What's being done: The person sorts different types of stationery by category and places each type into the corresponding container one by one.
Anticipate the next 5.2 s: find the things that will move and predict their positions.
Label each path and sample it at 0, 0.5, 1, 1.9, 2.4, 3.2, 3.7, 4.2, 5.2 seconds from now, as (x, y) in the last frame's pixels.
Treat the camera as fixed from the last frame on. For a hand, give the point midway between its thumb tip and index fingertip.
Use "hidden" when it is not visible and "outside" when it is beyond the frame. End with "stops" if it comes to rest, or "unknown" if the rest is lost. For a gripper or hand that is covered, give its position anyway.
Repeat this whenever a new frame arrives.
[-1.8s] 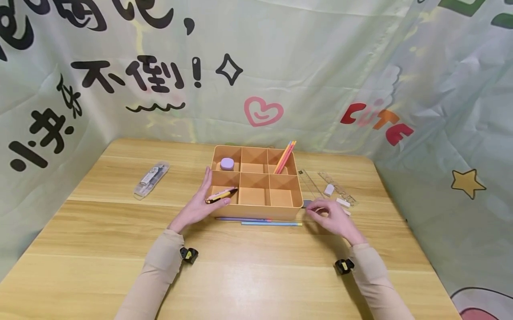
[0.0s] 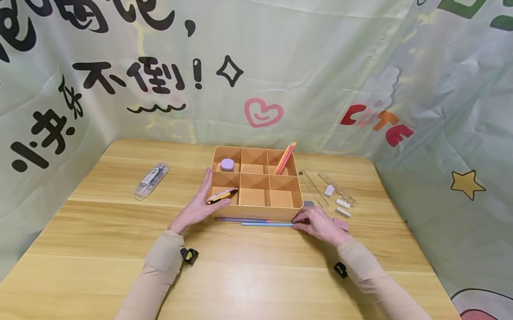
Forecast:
light blue pencil: (272, 224) (275, 225) (281, 223) (295, 197) (306, 175) (312, 150) (317, 142) (317, 146) (303, 154)
right hand: (297, 226) (300, 227) (307, 227) (324, 203) (333, 180) (340, 153) (344, 143) (340, 137) (319, 140)

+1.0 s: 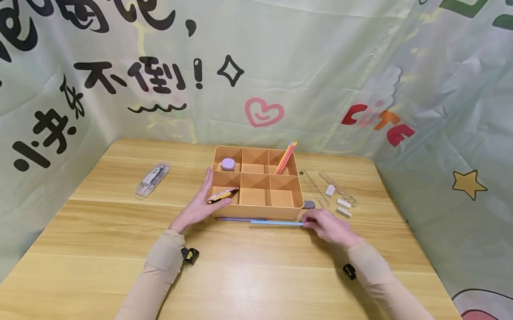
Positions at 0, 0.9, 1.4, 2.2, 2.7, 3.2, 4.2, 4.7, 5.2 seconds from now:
light blue pencil: (281, 223) (296, 197) (307, 175) (312, 150) (318, 142) (317, 145) (303, 154) (297, 158) (295, 159)
right hand: (308, 227) (325, 203) (334, 180) (341, 153) (345, 143) (341, 136) (319, 139) (311, 144) (310, 146)

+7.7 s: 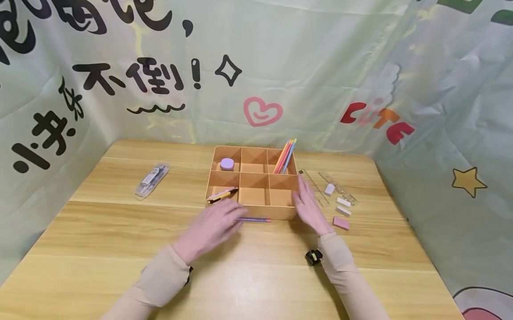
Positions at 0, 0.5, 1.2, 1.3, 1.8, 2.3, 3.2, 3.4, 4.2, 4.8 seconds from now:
purple pencil: (246, 220) (246, 219) (242, 224) (242, 228) (240, 228) (249, 226) (266, 157) (269, 150) (279, 148) (277, 157)
left hand: (249, 218) (247, 227) (246, 230) (246, 232) (244, 228) (249, 229) (271, 160) (275, 150) (284, 147) (270, 143)

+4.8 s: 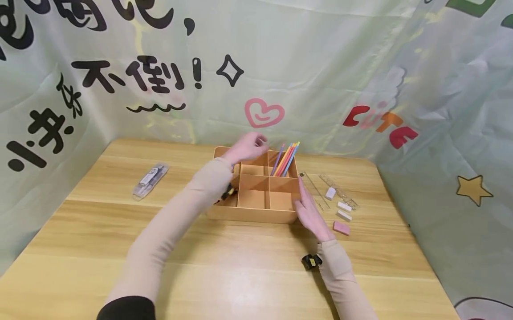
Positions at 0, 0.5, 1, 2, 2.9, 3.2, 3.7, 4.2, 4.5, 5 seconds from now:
clear plastic compass case: (150, 180) (150, 180) (150, 180) (151, 179) (151, 178) (153, 176) (175, 163) (201, 154) (216, 151) (233, 154)
left hand: (271, 145) (195, 154) (150, 164) (150, 182) (151, 183) (155, 181) (175, 166) (196, 157) (208, 154) (229, 154)

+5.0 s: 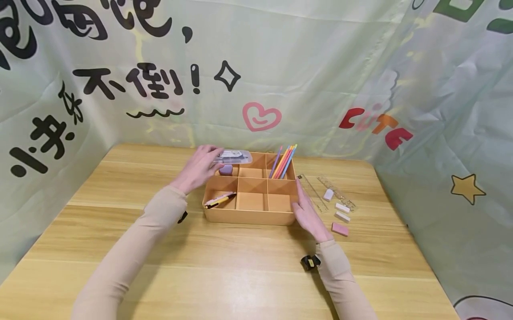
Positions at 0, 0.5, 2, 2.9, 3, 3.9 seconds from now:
clear plastic compass case: (231, 157) (241, 161) (246, 169) stops
left hand: (227, 158) (238, 159) (248, 171) (241, 157) (234, 156) (216, 180)

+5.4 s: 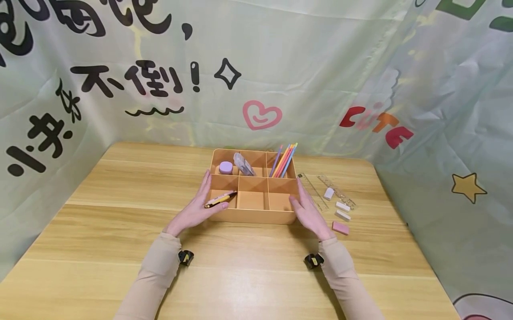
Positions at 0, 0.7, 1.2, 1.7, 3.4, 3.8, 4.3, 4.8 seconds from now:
small pale lavender eraser: (329, 193) (329, 193) (329, 193) (328, 192) (326, 189) (322, 184) (306, 179) (284, 187)
right hand: (300, 186) (313, 183) (331, 187) (329, 195) (328, 194) (321, 187) (306, 182) (285, 191)

